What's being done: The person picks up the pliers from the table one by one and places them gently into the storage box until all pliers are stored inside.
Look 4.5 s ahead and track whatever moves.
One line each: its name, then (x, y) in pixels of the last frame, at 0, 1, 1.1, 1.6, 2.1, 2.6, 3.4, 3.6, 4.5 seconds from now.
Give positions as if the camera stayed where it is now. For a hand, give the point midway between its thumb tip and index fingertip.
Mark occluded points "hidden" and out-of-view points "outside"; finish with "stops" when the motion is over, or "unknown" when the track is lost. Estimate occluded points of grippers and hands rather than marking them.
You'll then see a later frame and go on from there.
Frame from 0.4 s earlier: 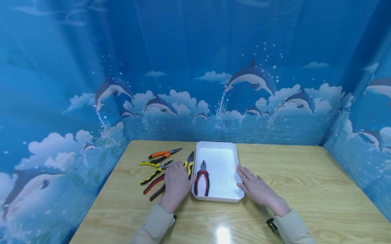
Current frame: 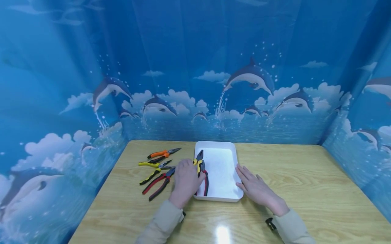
yellow and black combination pliers: (198, 163) (215, 173) stops
left hand: (196, 169) (214, 175) (213, 175) (216, 178) (216, 181) (218, 182) (213, 170) (209, 169) (166, 171)

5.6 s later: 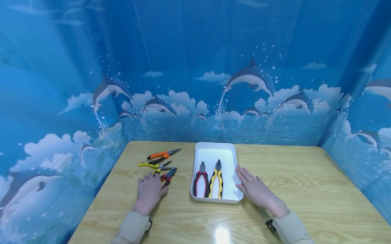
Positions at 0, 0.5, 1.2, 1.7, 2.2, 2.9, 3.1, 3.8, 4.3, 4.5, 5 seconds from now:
red and black diagonal cutting pliers: (167, 177) (168, 169) (177, 166) (190, 166) (211, 170) (224, 177) (226, 177) (227, 178) (230, 177) stops
left hand: (162, 184) (165, 177) (173, 170) (187, 170) (206, 173) (221, 178) (223, 179) (214, 181) (223, 181) (225, 186) (225, 173)

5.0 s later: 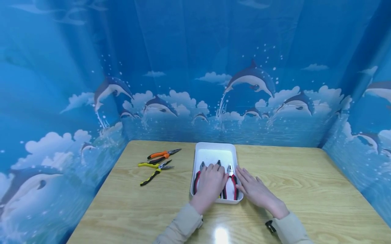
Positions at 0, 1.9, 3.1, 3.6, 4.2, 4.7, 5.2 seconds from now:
left hand: (225, 173) (151, 166) (153, 174) (153, 176) (153, 177) (155, 178) (159, 177)

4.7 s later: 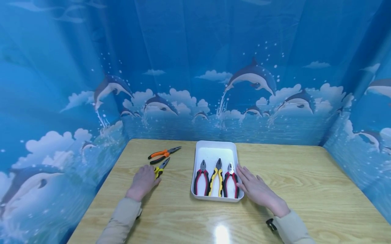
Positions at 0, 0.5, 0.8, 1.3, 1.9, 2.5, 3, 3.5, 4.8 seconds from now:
yellow needle-nose pliers: (159, 171) (162, 171) (167, 170) (171, 170) (172, 170) (175, 163) (188, 160) (203, 163) (209, 167)
left hand: (155, 177) (159, 176) (165, 176) (170, 176) (167, 173) (171, 167) (185, 165) (200, 167) (207, 178)

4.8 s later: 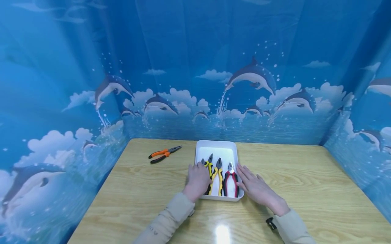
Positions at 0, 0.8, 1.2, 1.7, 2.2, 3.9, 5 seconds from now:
left hand: (207, 177) (210, 172) (206, 162) (199, 155) (183, 151) (162, 159) (165, 164)

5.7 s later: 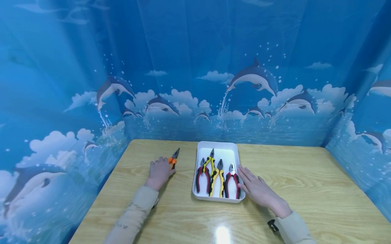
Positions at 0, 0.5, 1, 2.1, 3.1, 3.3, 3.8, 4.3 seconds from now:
orange and black long-nose pliers: (172, 161) (175, 165) (177, 168) (177, 169) (191, 159) (200, 159) (218, 164) (224, 169)
left hand: (170, 169) (173, 172) (175, 176) (175, 175) (190, 165) (199, 165) (216, 168) (222, 172)

